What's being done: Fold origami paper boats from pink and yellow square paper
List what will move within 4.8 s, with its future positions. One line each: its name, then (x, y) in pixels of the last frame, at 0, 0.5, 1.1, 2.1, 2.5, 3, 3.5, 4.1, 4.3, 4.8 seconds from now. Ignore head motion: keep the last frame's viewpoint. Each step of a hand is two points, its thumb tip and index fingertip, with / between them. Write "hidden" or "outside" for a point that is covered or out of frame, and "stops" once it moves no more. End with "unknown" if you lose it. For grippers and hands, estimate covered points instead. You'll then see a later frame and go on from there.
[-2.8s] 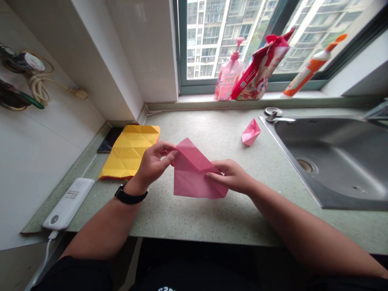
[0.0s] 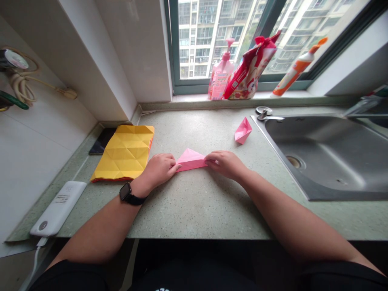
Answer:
left hand: (180, 165)/(176, 172) (178, 165)/(172, 171) (185, 171)/(195, 171) (189, 179)/(196, 169) (189, 179)/(196, 170) (189, 180)/(195, 171) (188, 178)/(195, 171) (181, 176)/(182, 177) (176, 177)/(173, 179) (185, 172)/(190, 170)
right hand: (208, 162)/(204, 165) (213, 157)/(206, 154) (211, 154)/(207, 151) (200, 171)/(195, 171) (204, 170)/(202, 171) (218, 164)/(219, 170) (206, 169)/(198, 167) (203, 171)/(194, 172) stops

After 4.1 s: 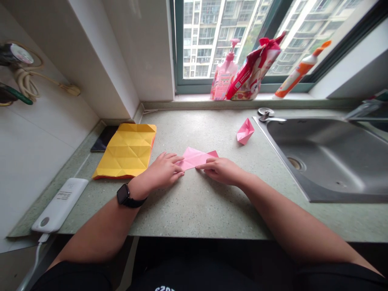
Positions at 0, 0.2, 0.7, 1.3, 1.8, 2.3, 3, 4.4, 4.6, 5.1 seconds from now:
pink origami paper sheet: (195, 159) (194, 159) (195, 158) (197, 158) (197, 159) (195, 156) (183, 155) (181, 158) stops
left hand: (183, 175)/(183, 176) (178, 176)/(174, 178) (187, 172)/(192, 169) (186, 174)/(190, 174) (183, 176)/(188, 171) (179, 169)/(185, 171) (195, 173)/(192, 175) (193, 174)/(200, 171) stops
right hand: (205, 171)/(196, 171) (205, 171)/(196, 171) (204, 171)/(195, 171) (207, 167)/(210, 174) (219, 162)/(224, 171) (217, 155)/(213, 149) (198, 177)/(197, 175) (201, 165)/(203, 167) (202, 166)/(202, 166) (204, 165)/(205, 165)

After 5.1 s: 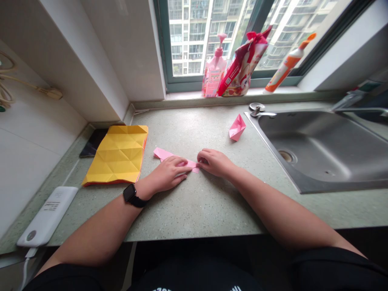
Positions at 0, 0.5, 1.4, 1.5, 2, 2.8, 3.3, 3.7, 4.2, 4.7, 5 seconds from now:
pink origami paper sheet: (175, 158) (175, 159) (175, 159) (175, 159) (176, 159) (176, 159) (177, 160) (179, 165) (184, 159) (189, 162) (190, 156)
left hand: (187, 177)/(194, 172) (188, 177)/(194, 171) (191, 178)/(194, 170) (190, 177)/(193, 172) (187, 174)/(188, 176) (185, 175)/(187, 175) (185, 173)/(189, 170) (165, 161)/(176, 156) (164, 153)/(166, 152) (172, 161)/(172, 164) (176, 166)/(179, 166)
right hand: (198, 164)/(199, 164) (199, 161)/(199, 163) (198, 160)/(199, 163) (197, 164)/(199, 164) (196, 165)/(199, 163) (195, 165)/(202, 162) (198, 161)/(198, 162) (194, 169)/(191, 170) (202, 159)/(203, 164) (204, 156)/(201, 157) (198, 162)/(193, 160)

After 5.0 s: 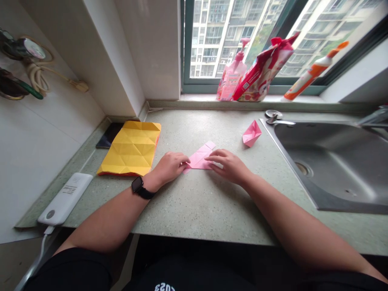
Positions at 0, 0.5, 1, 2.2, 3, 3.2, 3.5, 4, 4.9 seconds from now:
left hand: (186, 165)/(189, 166) (191, 166)/(193, 165) (190, 165)/(193, 164) (177, 171)/(184, 178) (181, 171)/(184, 177) (186, 171)/(190, 175) (191, 176)/(191, 172) (190, 176)/(190, 173) (195, 180)/(196, 166)
right hand: (209, 164)/(203, 162) (202, 176)/(195, 172) (200, 176)/(193, 171) (199, 176)/(194, 171) (199, 170)/(196, 169) (206, 162)/(201, 160) (217, 148)/(214, 147) (217, 147)/(216, 146) (212, 157)/(211, 147)

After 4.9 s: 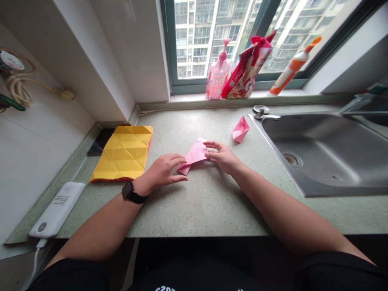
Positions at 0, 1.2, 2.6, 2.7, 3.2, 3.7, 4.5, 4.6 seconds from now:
pink origami paper sheet: (195, 154) (188, 172) (191, 152) stops
left hand: (188, 179)/(188, 165) (185, 170)/(183, 164) (184, 169)/(180, 171) (184, 169)/(180, 170) (183, 169)/(186, 171) (176, 175)/(180, 178) stops
right hand: (203, 155)/(203, 146) (197, 171)/(190, 167) (193, 174)/(188, 172) (193, 175)/(188, 172) (194, 175)/(187, 171) (194, 174)/(188, 172) (188, 179)/(181, 176) (189, 178)/(182, 175)

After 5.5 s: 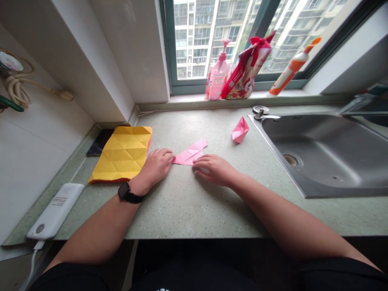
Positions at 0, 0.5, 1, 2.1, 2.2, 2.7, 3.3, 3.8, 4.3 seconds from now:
pink origami paper sheet: (190, 154) (192, 158) (187, 160) (179, 160) stops
left hand: (173, 161)/(176, 161) (177, 166)/(181, 165) (180, 167)/(179, 163) (180, 173)/(195, 173) (180, 174)/(195, 173) (184, 176)/(195, 176) (188, 178)/(196, 175) (191, 178)/(193, 177) (189, 178)/(191, 178)
right hand: (196, 174)/(191, 172) (216, 155)/(202, 150) (203, 159)/(202, 160) (195, 167)/(197, 167) (195, 167)/(197, 165) (193, 168)/(194, 152) (202, 166)/(201, 150) (201, 166)/(201, 151) (199, 167)/(198, 153)

